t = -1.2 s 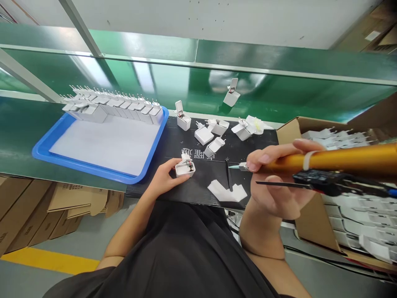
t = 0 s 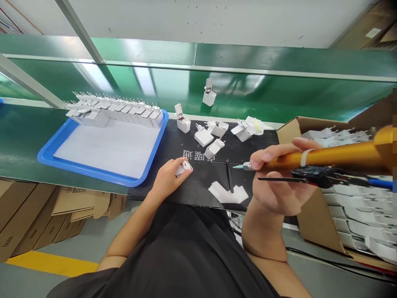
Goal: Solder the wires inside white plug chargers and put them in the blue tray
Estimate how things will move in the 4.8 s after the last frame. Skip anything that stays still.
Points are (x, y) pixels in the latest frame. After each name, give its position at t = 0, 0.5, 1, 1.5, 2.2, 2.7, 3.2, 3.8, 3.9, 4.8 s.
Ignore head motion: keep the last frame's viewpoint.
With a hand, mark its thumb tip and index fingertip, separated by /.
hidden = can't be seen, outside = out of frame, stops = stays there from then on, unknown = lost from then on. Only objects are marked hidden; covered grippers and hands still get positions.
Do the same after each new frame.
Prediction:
gold pen-shaped dispensing tool: (329, 157) (330, 158) (330, 160) (334, 159) (335, 161) (335, 165) (329, 154) (332, 159) (330, 160) (315, 154)
white plug charger: (184, 167) (188, 169) (189, 170) (189, 168) (194, 176) stops
white plug charger: (209, 94) (209, 94) (209, 94) (209, 94) (209, 94) (165, 88) (164, 81) (176, 158) (174, 163) (159, 167)
left hand: (190, 170)/(188, 162) (193, 173)/(186, 162) (190, 173)/(188, 160) (186, 174)/(192, 156) (184, 150)/(184, 153) (165, 82)/(157, 74) (169, 83)/(159, 65) (174, 173)/(179, 156) (180, 170)/(178, 150) (180, 168)/(175, 158)
right hand: (269, 174)/(295, 142) (272, 174)/(296, 144) (272, 175)/(298, 146) (274, 175)/(300, 146) (275, 175)/(298, 146) (287, 172)/(314, 147) (282, 160)/(314, 137) (277, 171)/(311, 146) (276, 171)/(308, 147) (262, 192)/(280, 142)

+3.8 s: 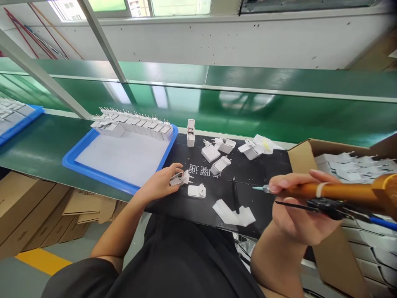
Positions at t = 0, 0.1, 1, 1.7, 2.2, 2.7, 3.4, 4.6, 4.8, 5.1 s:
gold pen-shaped dispensing tool: (338, 192) hidden hidden hidden hidden hidden hidden (332, 125) (342, 117) (342, 117)
white plug charger: (180, 178) (178, 182) (164, 184) (159, 200) (159, 198) (161, 196) (163, 197) (193, 188) (228, 182) (222, 184)
left hand: (179, 186)/(185, 170) (185, 184)/(184, 165) (185, 182)/(181, 172) (192, 189)/(190, 174) (191, 189)/(189, 174) (197, 190)/(192, 173) (196, 189)/(191, 173) (191, 198)/(187, 175) (189, 194)/(190, 170) (201, 197)/(210, 188)
right hand: (281, 197)/(315, 176) (280, 198)/(311, 177) (259, 220)/(276, 172) (202, 198)/(226, 169) (200, 202)/(226, 174) (172, 216)/(195, 180) (191, 255)/(200, 189) (288, 152)/(318, 130) (301, 158)/(324, 135) (278, 191)/(274, 184)

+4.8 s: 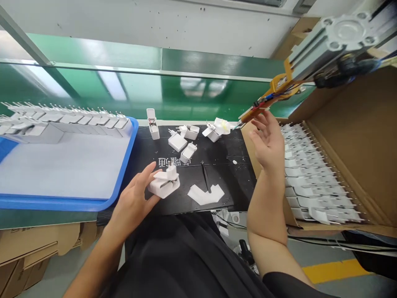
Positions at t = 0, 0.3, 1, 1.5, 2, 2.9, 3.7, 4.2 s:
white plug charger: (164, 183) (179, 187) (181, 192) (184, 193) (183, 191) (183, 190) (182, 192) (177, 195)
small white blob: (234, 161) (234, 161) (236, 157) (205, 189) (200, 185) (198, 181) (206, 173) (228, 160)
left hand: (160, 190)/(156, 165) (172, 191)/(179, 179) (180, 199)/(185, 184) (189, 205)/(188, 188) (190, 202)/(184, 185) (191, 199)/(184, 184) (188, 202)/(180, 186) (179, 204)/(176, 186)
right hand: (249, 134)/(262, 111) (237, 165)/(234, 159) (237, 159)/(233, 158) (205, 195)/(199, 187) (203, 189)/(198, 184) (200, 184)/(197, 183) (209, 176)/(200, 167) (222, 160)/(224, 160)

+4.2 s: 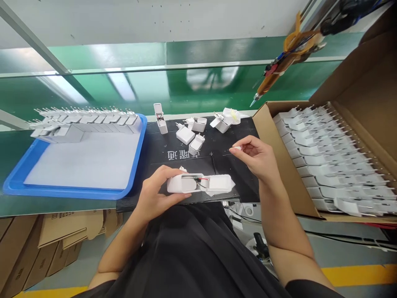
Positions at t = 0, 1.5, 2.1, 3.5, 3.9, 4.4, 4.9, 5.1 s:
white plug charger: hidden hidden (178, 174) (164, 170) (92, 146) (79, 133) (84, 136) (84, 136)
white plug charger: (186, 184) (186, 179) (196, 198) (146, 170) (81, 151) (67, 133) (73, 135) (73, 135)
small white blob: (237, 148) (257, 153) stops
left hand: (188, 193)/(184, 174) (189, 181)/(184, 182) (199, 215)/(191, 198) (142, 163)/(159, 161) (114, 153)/(96, 146) (93, 141)/(82, 131) (100, 135)/(76, 126) (154, 129)/(139, 113)
right hand: (231, 149)/(234, 149) (198, 179)/(199, 170) (203, 195)/(197, 187) (197, 177)/(198, 168) (198, 176)/(200, 167) (208, 166)/(209, 157) (255, 98)/(274, 80) (246, 99)/(263, 85)

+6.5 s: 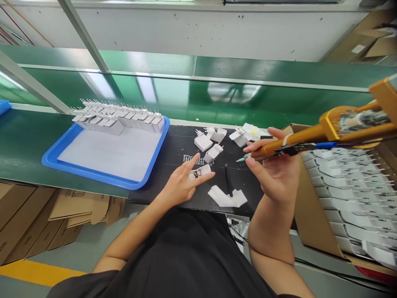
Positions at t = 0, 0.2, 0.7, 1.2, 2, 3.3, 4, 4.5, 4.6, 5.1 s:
gold pen-shaped dispensing tool: (298, 138) (298, 139) hidden hidden hidden hidden (254, 154) (261, 153) (262, 153) (269, 151)
white plug charger: (200, 172) (201, 172) (195, 174) (203, 171) (207, 173) (195, 171) (193, 180) (191, 174) (189, 174) (192, 171)
left hand: (191, 181)/(212, 175) (197, 181)/(214, 174) (199, 181)/(196, 171) (209, 179)/(203, 167) (214, 181)/(207, 167) (202, 177)/(198, 168) (202, 191)/(194, 178) (194, 182)/(192, 171) (193, 182)/(190, 170) (195, 174)/(196, 165)
right hand: (246, 160)/(270, 133) (246, 161)/(269, 132) (251, 172)/(279, 138) (228, 178)/(258, 148) (220, 191)/(258, 155) (249, 198)/(268, 163) (261, 180)/(282, 145) (263, 177)/(285, 144) (264, 177)/(286, 145) (265, 174)/(288, 145)

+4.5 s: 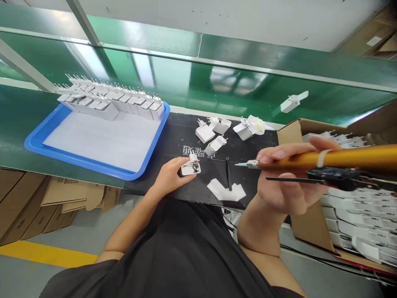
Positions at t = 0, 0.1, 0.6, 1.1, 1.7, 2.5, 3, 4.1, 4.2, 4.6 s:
gold pen-shaped dispensing tool: (341, 158) (340, 158) (344, 157) (349, 156) (355, 157) (354, 155) (353, 159) (325, 148) (323, 147) (330, 143)
white plug charger: (190, 166) (189, 166) (192, 162) (192, 167) (192, 169) (196, 168) (194, 166) (100, 106) (101, 106) (109, 105)
left hand: (194, 174)/(192, 163) (192, 174)/(190, 162) (195, 166)/(197, 157) (190, 172)/(198, 153) (198, 173)/(198, 165) (201, 173)/(200, 161) (197, 172)/(195, 153) (122, 114)/(112, 101) (122, 111)/(110, 97) (150, 98)/(127, 68)
right hand: (282, 178)/(314, 141) (283, 178)/(315, 141) (284, 174)/(316, 142) (283, 173)/(320, 140) (287, 171)/(319, 141) (288, 169)/(316, 141) (289, 174)/(318, 145) (277, 161)/(306, 137) (274, 159)/(305, 136) (286, 158)/(321, 131)

